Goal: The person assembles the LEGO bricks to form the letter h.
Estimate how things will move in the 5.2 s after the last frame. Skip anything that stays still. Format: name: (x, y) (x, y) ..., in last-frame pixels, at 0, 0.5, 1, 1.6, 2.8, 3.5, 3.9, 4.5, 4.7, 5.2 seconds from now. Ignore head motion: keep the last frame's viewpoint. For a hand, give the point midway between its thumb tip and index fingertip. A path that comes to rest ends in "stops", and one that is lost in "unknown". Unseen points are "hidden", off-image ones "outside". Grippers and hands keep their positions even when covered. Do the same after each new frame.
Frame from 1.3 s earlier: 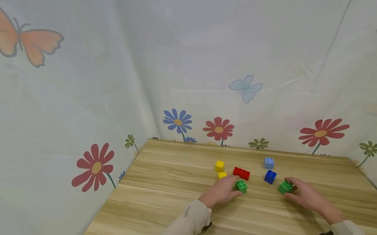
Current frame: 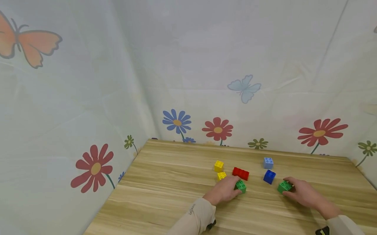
green square brick: (241, 187) (240, 188) (238, 189) (234, 192) (230, 196) (230, 197) stops
green square brick: (285, 187) (285, 187) (282, 189) (269, 190) (249, 191) (240, 191) (237, 190) (234, 190) stops
left hand: (237, 185) (236, 186) (234, 187) (230, 190) (226, 193) (225, 194) stops
right hand: (276, 185) (276, 185) (273, 185) (260, 187) (241, 188) (232, 188) (230, 186) (226, 187) stops

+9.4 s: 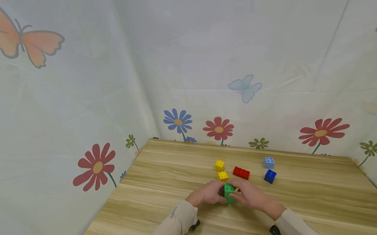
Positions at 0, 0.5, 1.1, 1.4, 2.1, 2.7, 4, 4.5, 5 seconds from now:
green square brick: (230, 200) (230, 200) (230, 200) (230, 200) (230, 200) (230, 200) (206, 189) (199, 179) (197, 174)
green square brick: (229, 190) (229, 190) (229, 190) (229, 190) (229, 190) (230, 191) (205, 180) (197, 171) (196, 166)
left hand: (224, 194) (225, 194) (224, 194) (224, 194) (224, 194) (226, 194) (201, 185) (194, 177) (193, 171)
right hand: (222, 189) (222, 188) (221, 188) (222, 188) (222, 188) (223, 188) (240, 183) (246, 181) (248, 181)

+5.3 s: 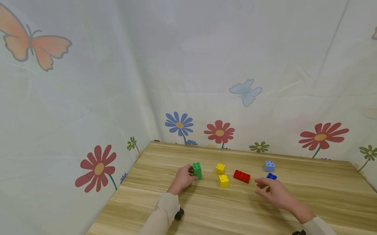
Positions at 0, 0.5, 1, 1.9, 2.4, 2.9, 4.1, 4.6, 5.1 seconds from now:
dark blue square brick: (272, 176) (272, 176) (272, 176) (270, 180) (271, 180) (271, 179) (259, 178) (248, 177) (239, 177)
left hand: (193, 172) (193, 180) (204, 183) (218, 180) (220, 179) (220, 179) (222, 184) stops
right hand: (249, 184) (252, 182) (259, 177) (263, 177) (264, 176) (263, 177) (251, 176) (240, 174) (232, 174)

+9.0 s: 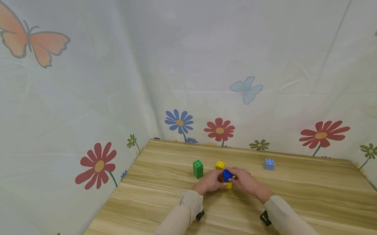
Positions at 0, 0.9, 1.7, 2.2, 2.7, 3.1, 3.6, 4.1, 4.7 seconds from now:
left hand: (222, 180) (222, 180) (222, 180) (222, 179) (222, 178) (222, 178) (222, 179) (219, 178) (208, 182)
right hand: (222, 173) (222, 173) (222, 173) (221, 172) (221, 171) (222, 172) (221, 172) (224, 170) (238, 172)

